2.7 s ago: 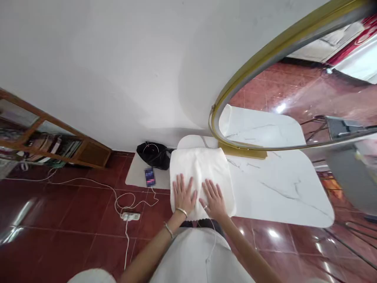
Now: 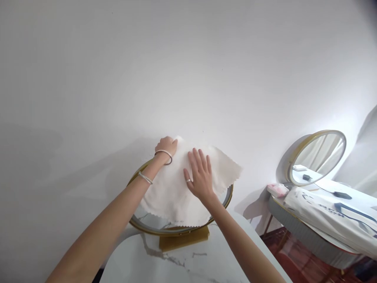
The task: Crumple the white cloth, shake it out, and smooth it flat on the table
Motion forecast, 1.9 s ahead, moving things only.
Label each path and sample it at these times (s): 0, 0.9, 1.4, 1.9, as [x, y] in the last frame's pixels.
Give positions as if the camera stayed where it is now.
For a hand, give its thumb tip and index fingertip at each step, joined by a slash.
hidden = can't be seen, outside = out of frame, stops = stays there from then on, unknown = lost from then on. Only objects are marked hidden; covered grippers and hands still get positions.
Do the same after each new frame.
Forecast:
white cloth with scalloped edges: [186, 182] [195, 186] [177, 185] [190, 185]
left hand: [177, 140]/[175, 147] [206, 156]/[209, 155] [179, 160]/[183, 149] [210, 157]/[216, 155]
right hand: [189, 169]/[190, 152] [215, 167]/[218, 158] [185, 162]/[185, 149] [219, 166]/[222, 159]

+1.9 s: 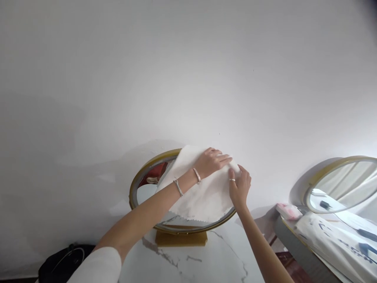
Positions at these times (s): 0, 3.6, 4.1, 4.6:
white cloth with scalloped edges: [198, 186] [201, 191] [198, 224] [228, 190]
left hand: [225, 160]/[231, 160] [179, 191]/[185, 193] [184, 235]/[185, 221] [218, 194]/[224, 184]

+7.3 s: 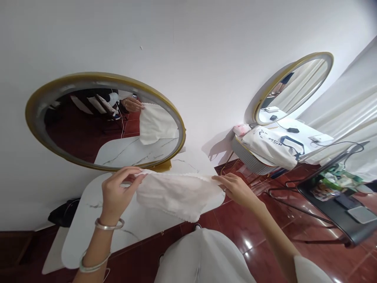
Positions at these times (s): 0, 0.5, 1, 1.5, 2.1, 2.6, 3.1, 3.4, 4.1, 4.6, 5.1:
white cloth with scalloped edges: [179, 194] [195, 182] [198, 167] [209, 197] [196, 190] [192, 182] [191, 174] [192, 179] [193, 179] [190, 166] [191, 190]
left hand: [143, 174]/[141, 176] [158, 169]/[154, 171] [156, 172]/[151, 174] [161, 186]/[162, 194] [180, 179]/[178, 172] [180, 168]/[174, 163] [187, 167]/[183, 161] [190, 177]/[185, 168] [193, 199]/[186, 187] [189, 174]/[184, 165] [191, 207]/[186, 194]
right hand: [223, 183]/[211, 182] [228, 167]/[225, 168] [240, 155]/[236, 155] [235, 162]/[234, 161] [197, 173]/[195, 165] [184, 169]/[183, 161] [192, 161]/[193, 154] [195, 168]/[196, 159] [204, 183]/[205, 170] [198, 168]/[199, 157] [203, 200]/[201, 185]

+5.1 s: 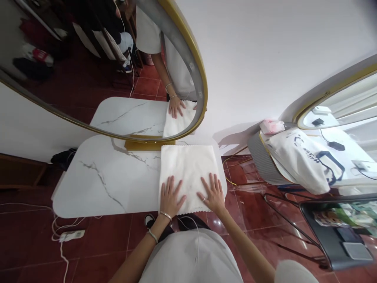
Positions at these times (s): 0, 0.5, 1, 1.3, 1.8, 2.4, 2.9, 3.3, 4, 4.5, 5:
white cloth with scalloped edges: [188, 178] [189, 177] [183, 177] [159, 180] [168, 178] [129, 183] [146, 181] [119, 182] [106, 179] [113, 161] [107, 170]
left hand: [184, 194]/[182, 181] [167, 156]/[171, 152] [180, 159]/[172, 147] [160, 162]/[153, 150] [168, 164]/[161, 151] [131, 189]/[130, 175] [153, 201]/[156, 184] [126, 200]/[127, 182] [105, 164]/[106, 153] [107, 146]/[108, 138] [96, 172]/[95, 160]
right hand: [198, 192]/[201, 177] [200, 189]/[203, 175] [189, 187]/[193, 172] [168, 173]/[172, 161] [174, 162]/[178, 150] [137, 166]/[139, 154] [153, 164]/[158, 150] [125, 165]/[132, 151] [115, 163]/[125, 152] [119, 143]/[124, 136] [107, 156]/[114, 146]

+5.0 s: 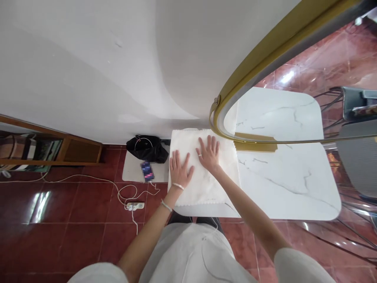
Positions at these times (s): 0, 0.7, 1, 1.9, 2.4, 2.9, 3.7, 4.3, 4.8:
white cloth with scalloped edges: [203, 167] [203, 171] [204, 180] [224, 189] [237, 195] [292, 194] outside outside outside
left hand: [192, 167]/[189, 154] [192, 181]/[187, 165] [193, 189]/[189, 173] [212, 197]/[207, 184] [216, 174]/[202, 165] [352, 204]/[331, 184] unknown
right hand: [197, 149]/[201, 138] [207, 179]/[213, 166] [209, 189]/[216, 175] [230, 195]/[232, 182] [244, 201]/[245, 188] [246, 187]/[257, 173] unknown

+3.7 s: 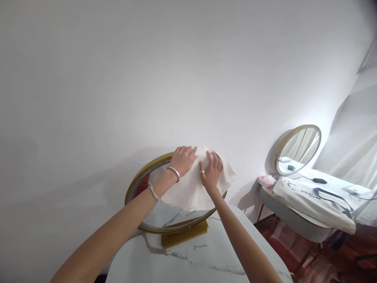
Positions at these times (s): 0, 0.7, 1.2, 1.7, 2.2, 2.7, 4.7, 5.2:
white cloth with scalloped edges: [191, 182] [187, 180] [163, 191] [170, 186] [163, 214] [172, 232] [181, 201] [190, 222]
left hand: [196, 157]/[197, 149] [186, 151]/[183, 152] [128, 196]/[137, 180] [140, 183]/[135, 170] unknown
right hand: [202, 162]/[207, 152] [206, 163]/[212, 154] [161, 192]/[148, 188] [172, 176]/[178, 170] [159, 212]/[145, 211] unknown

